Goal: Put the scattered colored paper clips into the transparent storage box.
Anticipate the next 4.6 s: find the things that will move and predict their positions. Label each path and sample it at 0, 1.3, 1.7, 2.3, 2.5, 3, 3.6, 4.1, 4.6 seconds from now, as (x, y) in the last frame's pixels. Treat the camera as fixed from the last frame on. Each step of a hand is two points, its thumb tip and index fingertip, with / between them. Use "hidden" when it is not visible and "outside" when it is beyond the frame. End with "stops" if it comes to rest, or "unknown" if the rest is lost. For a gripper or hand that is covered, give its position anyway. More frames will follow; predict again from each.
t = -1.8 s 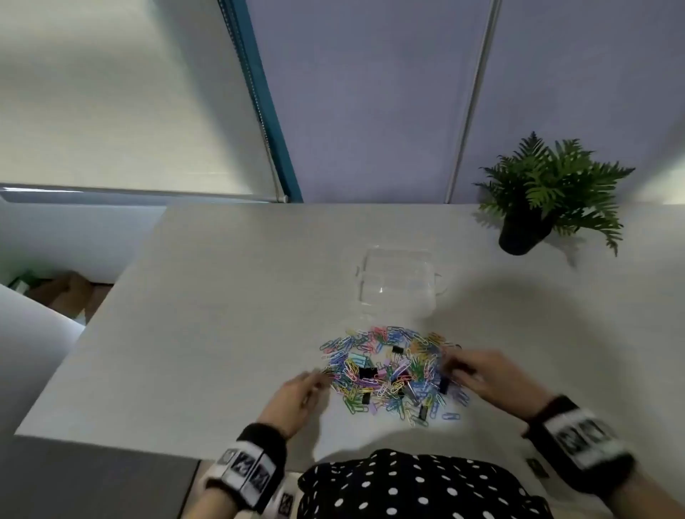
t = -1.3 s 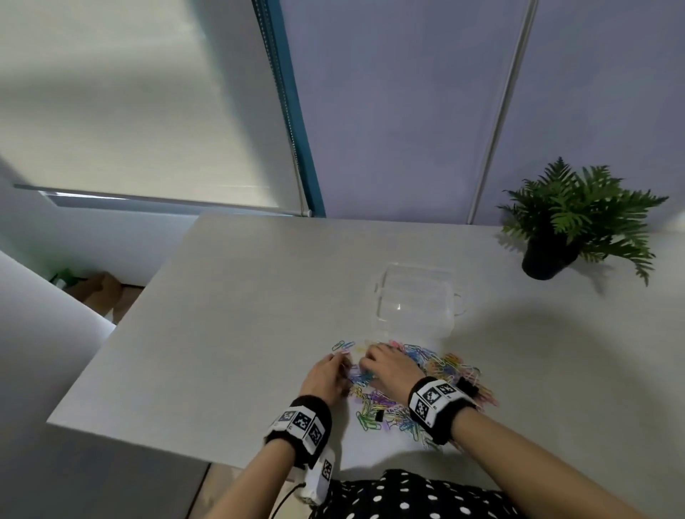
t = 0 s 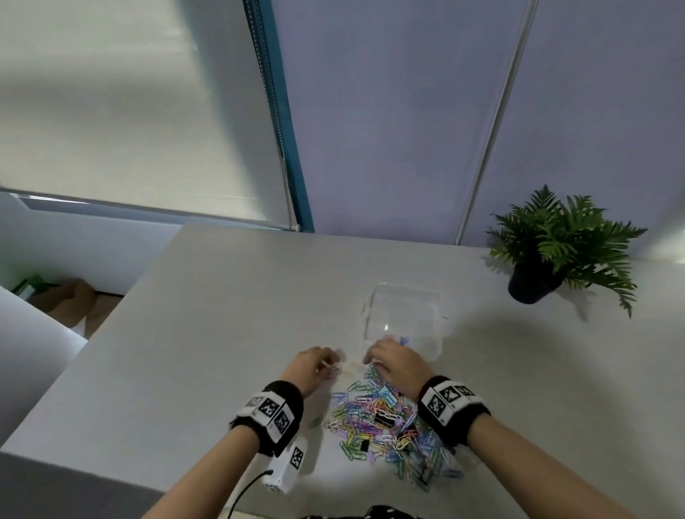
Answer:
left hand: (328, 368)/(335, 359) (362, 335)/(369, 339) (360, 323)/(367, 314) (350, 425)/(348, 369) (347, 406)/(352, 375) (336, 397)/(342, 393) (376, 328)/(381, 323) (351, 327)/(365, 325) (341, 429)/(327, 381)
right hand: (378, 361)/(367, 358) (408, 361)/(407, 357) (416, 327)/(413, 325) (361, 406)/(354, 369) (366, 405)/(357, 375) (367, 385)/(368, 382) (409, 366)/(409, 364) (411, 322)/(410, 320) (358, 390)/(344, 365)

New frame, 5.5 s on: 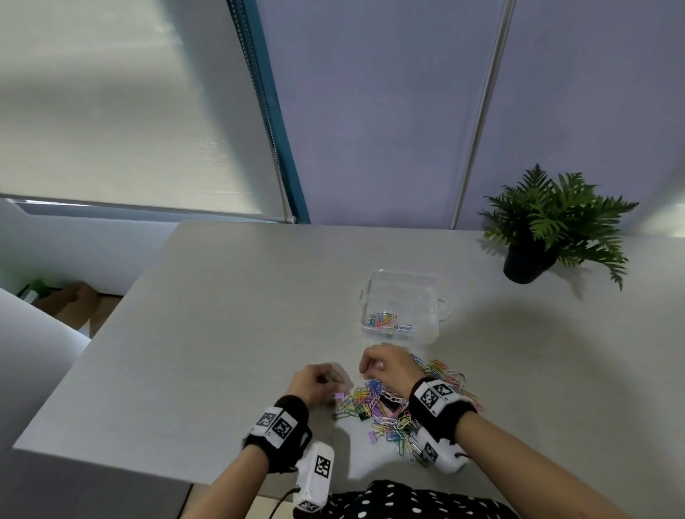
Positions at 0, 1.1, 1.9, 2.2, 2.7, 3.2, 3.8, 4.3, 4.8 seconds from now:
left hand: (344, 390)/(341, 386) (357, 348)/(371, 342) (325, 364)/(335, 352) (347, 421)/(344, 376) (339, 394)/(345, 387) (360, 347)/(362, 344) (365, 304)/(370, 300) (345, 406)/(348, 369) (360, 407)/(358, 383)
right hand: (365, 373)/(362, 372) (402, 358)/(403, 354) (391, 322)/(383, 322) (371, 397)/(346, 376) (368, 385)/(370, 380) (399, 357)/(401, 352) (412, 297)/(411, 296) (371, 388)/(352, 365) (375, 383)/(374, 376)

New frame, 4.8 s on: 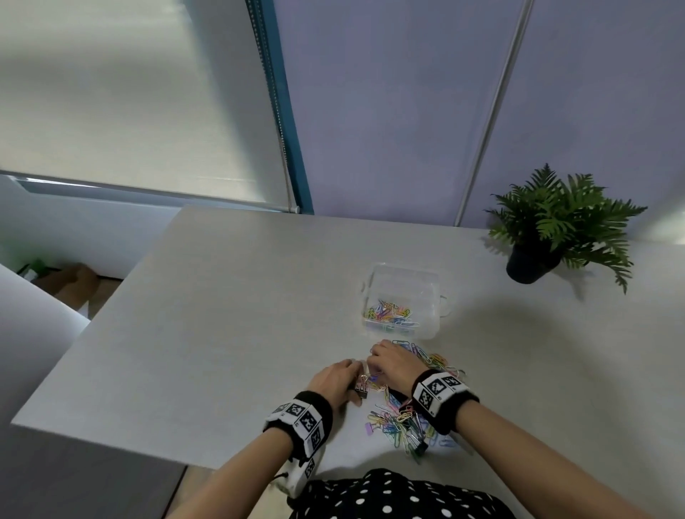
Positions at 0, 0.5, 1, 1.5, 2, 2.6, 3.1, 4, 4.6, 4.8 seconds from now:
small black binder clip: (369, 406) (369, 406) (369, 406) (369, 406) (369, 406) (369, 406) (369, 406) (369, 406) (366, 378) (365, 381)
left hand: (358, 398)/(356, 375) (350, 379)/(348, 379) (352, 335)/(364, 340) (356, 306)/(374, 299) (323, 422)/(342, 353) (360, 369)/(360, 370) (362, 376)/(361, 364) (352, 371)/(351, 342) (364, 377)/(368, 372) (364, 385)/(362, 368)
right hand: (373, 375)/(372, 368) (380, 367)/(379, 365) (409, 329)/(407, 329) (423, 307)/(412, 305) (377, 387)/(359, 347) (379, 374)/(378, 371) (387, 354)/(391, 352) (390, 371)/(375, 358) (378, 377)/(375, 367) (379, 376)/(380, 370)

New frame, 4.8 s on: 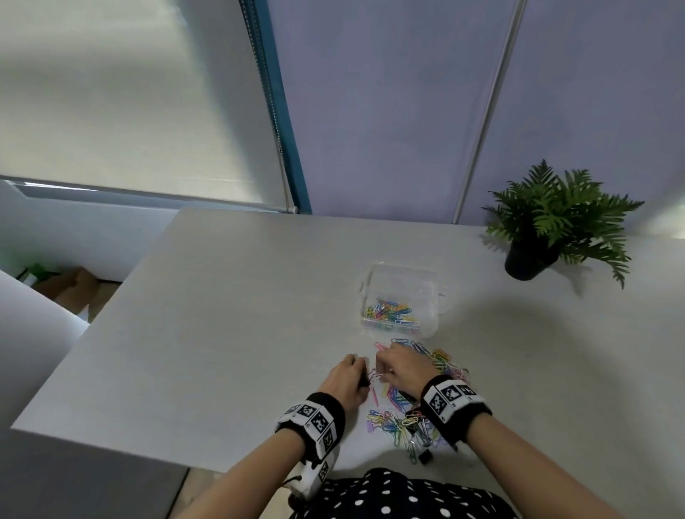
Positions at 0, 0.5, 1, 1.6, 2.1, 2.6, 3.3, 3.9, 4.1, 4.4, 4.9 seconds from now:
transparent storage box: (400, 300) (400, 300) (400, 300) (400, 300) (400, 300) (400, 300) (400, 300) (400, 300) (405, 287) (399, 310) (394, 318)
left hand: (363, 384)/(361, 368) (365, 380)/(358, 356) (362, 324)/(366, 319) (373, 321)/(388, 321) (356, 369)/(365, 357) (385, 353)/(380, 341) (386, 361)/(386, 355) (392, 289)/(393, 286) (373, 318)/(390, 308) (363, 347)/(383, 323) (378, 391)/(398, 363)
right hand: (379, 375)/(379, 369) (402, 305)/(407, 302) (400, 339)/(392, 340) (408, 352)/(411, 340) (383, 393)/(376, 379) (406, 355)/(410, 345) (412, 373)/(411, 364) (419, 305)/(415, 297) (429, 321)/(417, 312) (424, 349)/(406, 330) (392, 405)/(394, 366)

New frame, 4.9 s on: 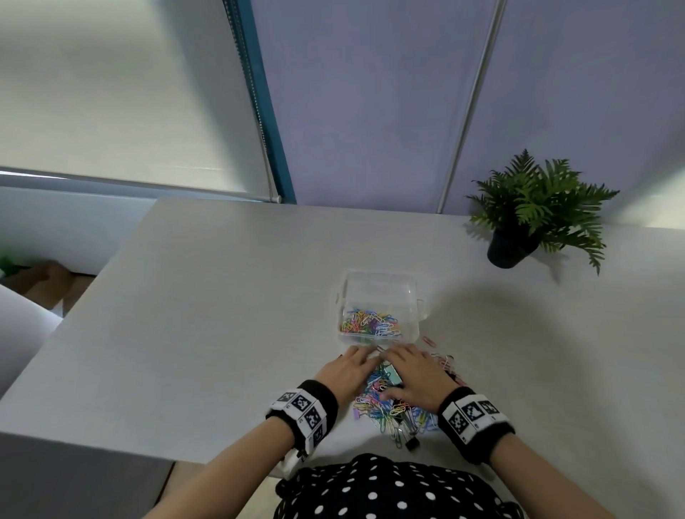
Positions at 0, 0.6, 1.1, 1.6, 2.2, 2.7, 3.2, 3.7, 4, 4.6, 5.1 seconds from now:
left hand: (364, 379)/(383, 351) (346, 364)/(355, 366) (335, 373)/(336, 370) (339, 347)/(343, 345) (347, 308)/(357, 300) (367, 383)/(385, 350) (353, 367)/(352, 364) (386, 362)/(388, 360) (384, 360)/(385, 354) (366, 349)/(370, 349) (349, 307)/(362, 298)
right hand: (378, 392)/(379, 354) (392, 369)/(389, 353) (371, 386)/(367, 370) (387, 360)/(391, 358) (400, 315)/(389, 316) (393, 375)/(385, 353) (411, 366)/(410, 358) (416, 365)/(412, 360) (395, 369)/(396, 351) (401, 360)/(404, 359) (390, 318)/(390, 315)

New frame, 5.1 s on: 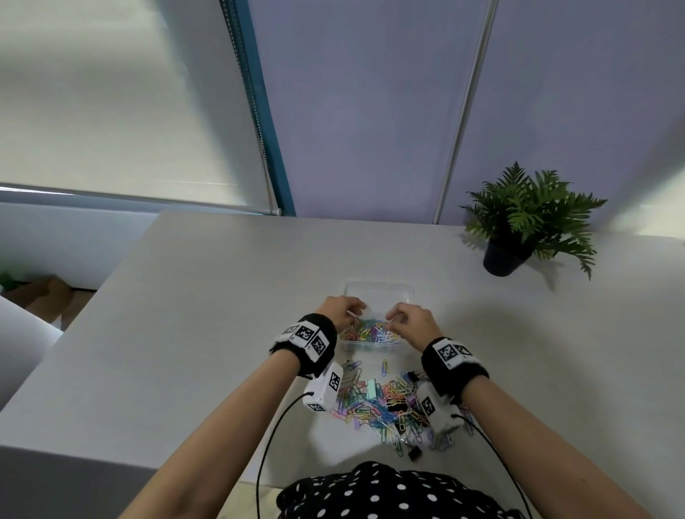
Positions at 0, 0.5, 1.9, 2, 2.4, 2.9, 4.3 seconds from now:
mint green binder clip: (371, 390) (370, 380) hidden hidden hidden (405, 370) (405, 370)
left hand: (349, 315)/(362, 307) (341, 381)/(347, 380) (344, 374)/(356, 374) (354, 383)/(364, 375) (357, 389)/(356, 388) (361, 341)/(363, 342) (359, 382)/(360, 381)
right hand: (389, 325)/(389, 323) (368, 390)/(366, 376) (383, 373)/(381, 368) (381, 373)/(381, 366) (379, 371)/(379, 364) (391, 332)/(393, 325) (383, 383)/(381, 380)

